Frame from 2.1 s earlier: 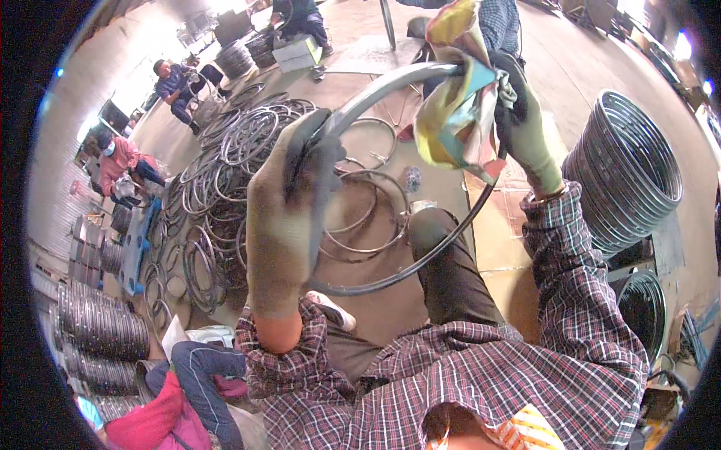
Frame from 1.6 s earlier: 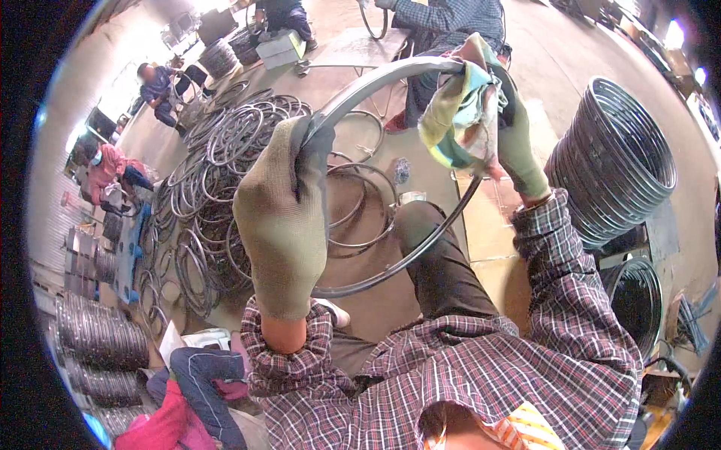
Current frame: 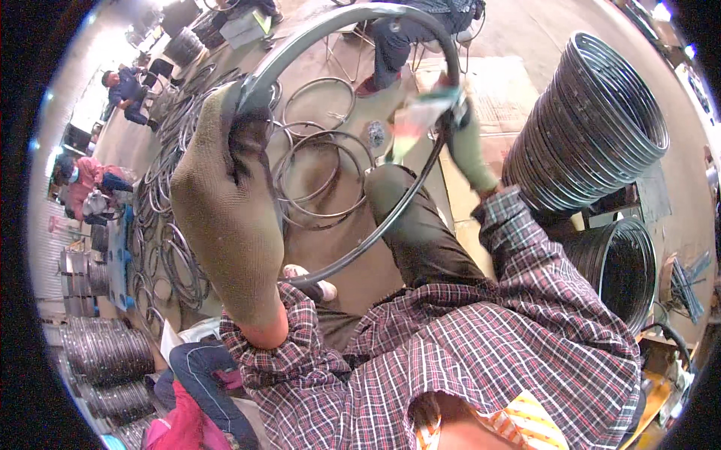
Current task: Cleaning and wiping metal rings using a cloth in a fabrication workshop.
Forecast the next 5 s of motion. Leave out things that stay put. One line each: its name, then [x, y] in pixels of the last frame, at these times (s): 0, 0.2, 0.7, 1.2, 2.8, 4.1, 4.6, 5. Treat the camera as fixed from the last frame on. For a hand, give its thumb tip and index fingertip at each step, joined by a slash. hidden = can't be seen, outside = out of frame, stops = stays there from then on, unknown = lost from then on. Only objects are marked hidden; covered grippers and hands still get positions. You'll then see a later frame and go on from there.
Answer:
dark metal ring (wheel rim): [344, 144] [335, 148] [359, 138] [348, 145] [353, 132] [314, 153] [319, 154] [297, 163]
multicolored wiping cloth: [422, 118] [416, 157] [469, 102] [441, 86] [314, 121] [410, 118] [513, 75] [397, 181]
left hand: [240, 129]/[231, 88] [224, 146]/[216, 109] [229, 177]/[224, 152] [244, 178]/[246, 167] [266, 171]/[242, 140] [200, 211]/[189, 189] [203, 214]/[196, 198] [192, 222]/[190, 212]
right hand: [452, 105]/[445, 93] [444, 141]/[425, 135] [511, 87]/[508, 61] [447, 104]/[420, 103] [333, 111]/[262, 70] [425, 92]/[427, 61] [540, 62]/[546, 49] [402, 164]/[399, 145]

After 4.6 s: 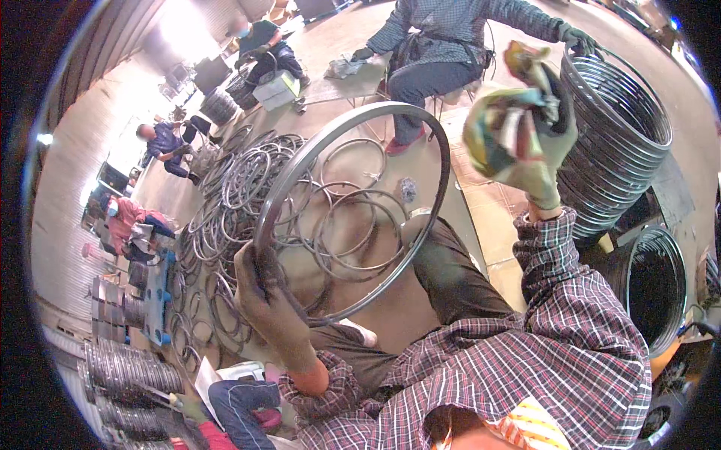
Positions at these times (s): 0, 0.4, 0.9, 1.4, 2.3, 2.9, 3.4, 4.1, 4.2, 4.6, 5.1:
dark metal ring (wheel rim): [351, 214] [335, 221] [348, 189] [376, 204] [363, 211] [342, 223] [340, 258] [341, 255] stops
multicolored wiping cloth: [507, 121] [424, 232] [447, 126] [353, 182] [456, 195] [484, 200] hidden hidden hidden hidden hidden
left hand: [260, 260]/[254, 247] [248, 266]/[245, 258] [223, 299]/[235, 258] [327, 191]/[312, 179] [276, 229]/[267, 220] [252, 268]/[241, 255] [272, 275]/[276, 276] [278, 274]/[280, 275] stops
right hand: [526, 105]/[532, 89] [427, 216]/[424, 199] [450, 97]/[447, 72] [372, 169]/[323, 139] [465, 180]/[460, 168] [488, 188]/[473, 182] unknown

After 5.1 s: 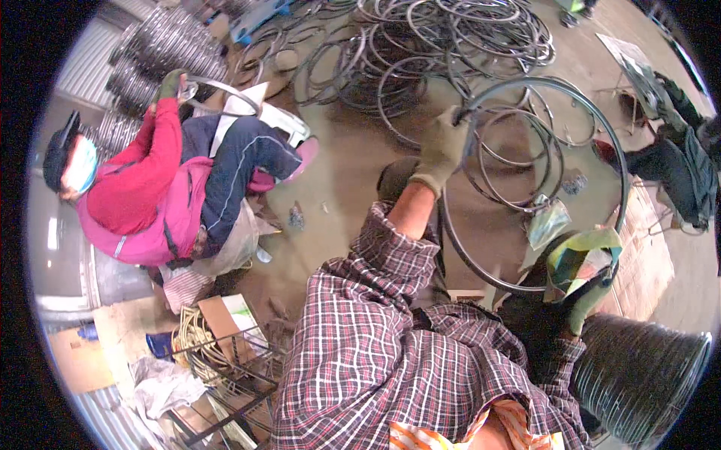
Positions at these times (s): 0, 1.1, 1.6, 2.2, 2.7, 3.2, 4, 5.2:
dark metal ring (wheel rim): [534, 186] [621, 196] [671, 283] [665, 273] [660, 271] [634, 233] [612, 223] [651, 268]
multicolored wiping cloth: hidden [627, 278] [682, 249] [681, 252] [688, 241] [663, 264] [582, 269] [697, 256]
left hand: [466, 116]/[462, 115] [570, 127]/[575, 114] [676, 251]/[674, 235] [669, 259]/[671, 241] [669, 253]/[671, 235] [592, 189]/[597, 164] [659, 185]/[654, 157] [591, 235]/[603, 201]

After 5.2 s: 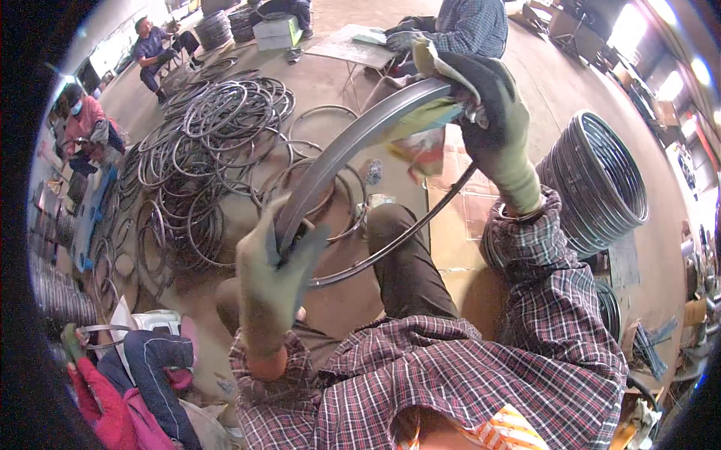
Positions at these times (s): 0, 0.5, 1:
dark metal ring (wheel rim): [383, 182] [369, 169] [337, 158]
multicolored wiping cloth: [437, 112] [451, 177] [471, 187]
left hand: [306, 226]/[293, 199] [282, 216]/[280, 214] [228, 234]/[237, 226]
right hand: [456, 104]/[457, 58] [469, 150]/[459, 139] [495, 179]/[480, 167]

